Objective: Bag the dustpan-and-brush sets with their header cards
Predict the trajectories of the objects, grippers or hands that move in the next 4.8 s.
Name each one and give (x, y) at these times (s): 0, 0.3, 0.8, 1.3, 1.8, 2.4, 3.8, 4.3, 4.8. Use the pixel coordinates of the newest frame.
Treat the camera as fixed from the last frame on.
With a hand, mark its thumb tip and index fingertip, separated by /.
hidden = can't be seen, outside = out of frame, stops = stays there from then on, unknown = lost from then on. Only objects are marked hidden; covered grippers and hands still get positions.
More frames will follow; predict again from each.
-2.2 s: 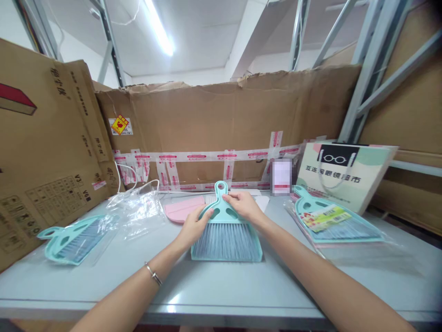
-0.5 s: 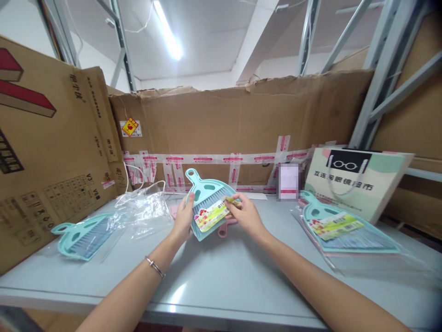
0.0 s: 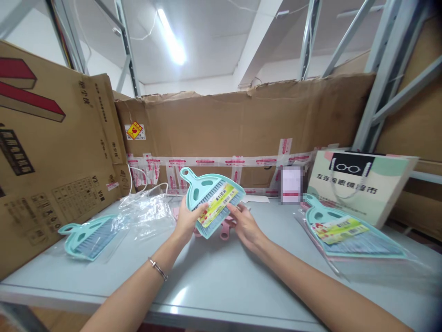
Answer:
teal dustpan: (213, 205) (224, 208) (232, 200) (250, 197) (243, 207) (244, 206) (232, 217) (239, 205) (226, 210)
teal hand brush: (210, 198) (220, 201) (229, 193) (247, 190) (239, 199) (240, 199) (229, 207) (235, 197) (223, 203)
yellow-green header card: (218, 206) (227, 210) (237, 201) (253, 197) (246, 206) (248, 205) (233, 216) (241, 206) (228, 207)
clear plastic bag: (146, 215) (146, 215) (154, 202) (186, 206) (181, 206) (185, 208) (222, 185) (230, 186) (222, 196)
left hand: (209, 204)/(198, 194) (188, 200)/(185, 197) (165, 198)/(167, 194) (200, 215)/(196, 213) (196, 211)/(196, 215) (199, 217)/(202, 219) (221, 214)/(226, 212) (218, 203)/(209, 195) (217, 211)/(214, 207)
right hand: (228, 205)/(232, 201) (227, 209)/(230, 206) (237, 200)/(238, 198) (255, 199)/(256, 195) (248, 205)/(249, 201) (248, 205)/(250, 201) (235, 214)/(234, 210) (242, 207)/(244, 202) (248, 204)/(253, 206)

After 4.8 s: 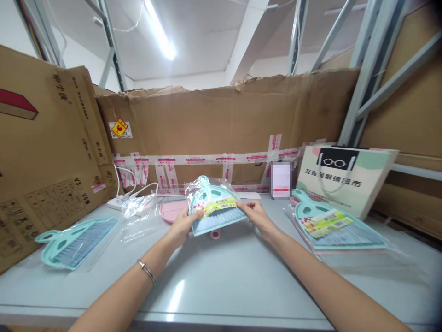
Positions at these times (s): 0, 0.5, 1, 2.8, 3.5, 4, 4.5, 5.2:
teal dustpan: (216, 209) (218, 207) (218, 201) hidden (322, 224) stops
teal hand brush: (213, 202) (217, 202) (217, 195) hidden (316, 217) stops
pink dustpan: (173, 211) (173, 211) (173, 211) (183, 210) (183, 203) (214, 219) (185, 192) (187, 194)
pink hand brush: (215, 234) (215, 234) (215, 234) (215, 234) (215, 234) (215, 234) (215, 234) (226, 219)
yellow-green header card: (218, 207) (216, 199) (217, 192) hidden (321, 219) stops
clear plastic bag: (211, 196) (215, 201) (216, 201) hidden (325, 227) stops
left hand: (206, 211)/(203, 207) (204, 217)/(204, 204) (193, 201)/(188, 190) (194, 217)/(195, 209) (177, 214)/(186, 214) (191, 206)/(196, 207) (173, 195)/(172, 189) (173, 193)/(175, 185)
right hand: (237, 202)/(242, 204) (232, 209)/(229, 205) (233, 208)/(235, 207) unknown

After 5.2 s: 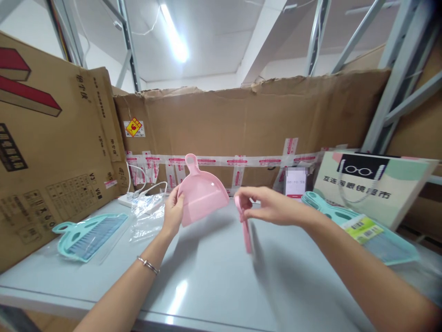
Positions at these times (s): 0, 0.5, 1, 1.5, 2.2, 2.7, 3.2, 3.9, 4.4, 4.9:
pink dustpan: (202, 195) (228, 238) (232, 235) (234, 235) (231, 241) (223, 249) (222, 245) (214, 225) (213, 215) (223, 215)
pink hand brush: (245, 224) (232, 210) (232, 218) (232, 222) (229, 229) (221, 237) (221, 234) (213, 215) (211, 207) (223, 205)
yellow-green header card: (264, 202) (264, 202) (264, 202) (264, 202) (264, 202) (264, 202) (264, 202) (259, 201) (257, 201) (226, 228)
left hand: (185, 193)/(187, 184) (209, 203)/(216, 196) (218, 211)/(220, 201) (219, 213)/(222, 205) (220, 214)/(223, 210) (217, 213)/(217, 224) (217, 215)/(219, 222) (206, 206)/(207, 206) (203, 204)/(205, 208) (206, 200)/(220, 206)
right hand: (244, 216)/(244, 216) (231, 177)/(233, 181) (234, 185)/(238, 185) (232, 200)/(231, 198) (225, 204)/(226, 207) (219, 211)/(219, 216) (219, 206)/(216, 209) unknown

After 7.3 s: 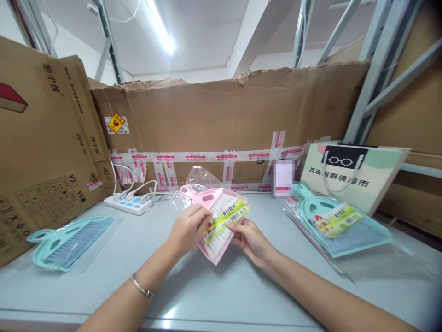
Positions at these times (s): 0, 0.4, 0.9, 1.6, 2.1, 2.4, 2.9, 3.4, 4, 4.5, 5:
pink dustpan: (218, 221) (225, 211) (220, 215) (221, 216) (223, 203) (223, 204) (214, 197) (216, 196) (217, 192) (211, 210) (213, 203)
pink hand brush: (214, 211) (221, 202) (217, 206) (219, 210) (222, 198) (221, 198) (212, 191) (215, 190) (215, 187) (208, 203) (208, 198)
yellow-green header card: (227, 219) (230, 212) (223, 218) (218, 217) (224, 205) (224, 206) (215, 199) (218, 204) (219, 202) (213, 216) (220, 212)
clear plastic bag: (202, 188) (212, 189) (215, 199) (220, 211) (223, 207) (223, 210) (214, 200) (216, 199) (216, 195) (211, 213) (216, 207)
left hand: (210, 218)/(216, 221) (199, 201)/(183, 183) (210, 218)/(210, 205) (200, 230)/(210, 208) (201, 205)/(201, 217) (209, 229)/(207, 198) (201, 206)/(199, 209) (203, 210)/(192, 197) (204, 213)/(195, 196) (199, 207)/(198, 207) (208, 211)/(202, 202)
right hand: (224, 223)/(223, 219) (230, 217)/(230, 210) (238, 207)/(238, 208) (236, 215)/(229, 213) (239, 210)/(240, 209) (240, 207)/(241, 211) (233, 220)/(239, 191) (238, 206)/(242, 200) (241, 206)/(243, 201) (240, 209)/(240, 210) (231, 209)/(234, 210)

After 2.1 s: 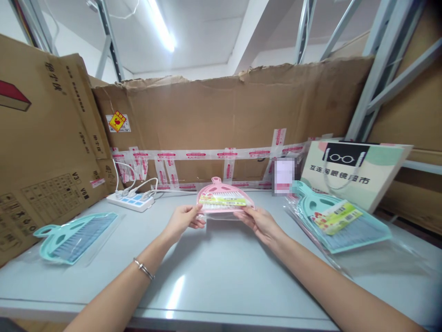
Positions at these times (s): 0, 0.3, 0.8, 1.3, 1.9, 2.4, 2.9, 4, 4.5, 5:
pink dustpan: (223, 200) (222, 200) (213, 193) (214, 193) (216, 189) (210, 207) (212, 200) (219, 230) (232, 207) (201, 208)
pink hand brush: (222, 195) (221, 195) (212, 187) (215, 186) (215, 183) (208, 199) (208, 194) (213, 225) (228, 201) (201, 199)
yellow-green header card: (224, 202) (224, 203) (213, 195) (216, 201) (217, 200) (212, 214) (219, 210) (226, 226) (242, 202) (243, 203)
clear plastic bag: (222, 203) (222, 206) (214, 196) (215, 195) (215, 192) (210, 209) (215, 203) (191, 205) (151, 206) (140, 216)
left hand: (201, 202)/(201, 213) (208, 225)/(207, 195) (201, 202)/(199, 206) (203, 207)/(193, 194) (204, 209)/(195, 193) (199, 203)/(199, 204) (208, 207)/(202, 199) (187, 195)/(188, 198) (165, 188)/(144, 178) (193, 200)/(191, 193)
right hand: (238, 207)/(240, 206) (240, 203)/(241, 208) (232, 216)/(239, 188) (237, 203)/(242, 196) (240, 202)/(243, 198) (239, 206)/(239, 206) (231, 205)/(233, 206) (232, 216)/(230, 214) (248, 202)/(248, 199) unknown

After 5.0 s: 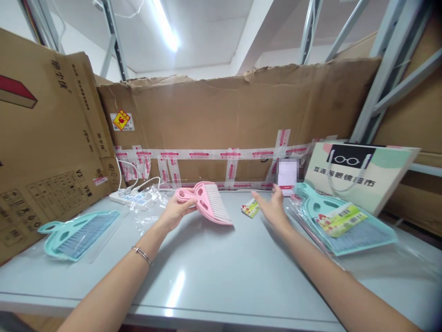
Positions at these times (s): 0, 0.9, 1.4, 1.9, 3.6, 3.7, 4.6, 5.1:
teal dustpan: (346, 225) (346, 225) (347, 228) (274, 199) (269, 173) (226, 200) (189, 198) (190, 198)
teal hand brush: (338, 217) (338, 217) (339, 220) (270, 194) (266, 169) (221, 197) (222, 201) (229, 200)
pink dustpan: (207, 207) (186, 201) (182, 203) stops
pink hand brush: (206, 198) (219, 210) (223, 210) stops
yellow-green header card: (343, 219) (343, 219) (345, 223) (275, 194) (260, 210) stops
clear plastic bag: (349, 229) (349, 229) (351, 233) (278, 205) (157, 201) (145, 206) stops
left hand: (197, 199)/(195, 193) (173, 217)/(181, 216) (182, 202)/(193, 201) (208, 197)/(211, 193) (156, 189)/(148, 169) (197, 200)/(196, 179) (175, 203)/(181, 198) (175, 196)/(181, 187)

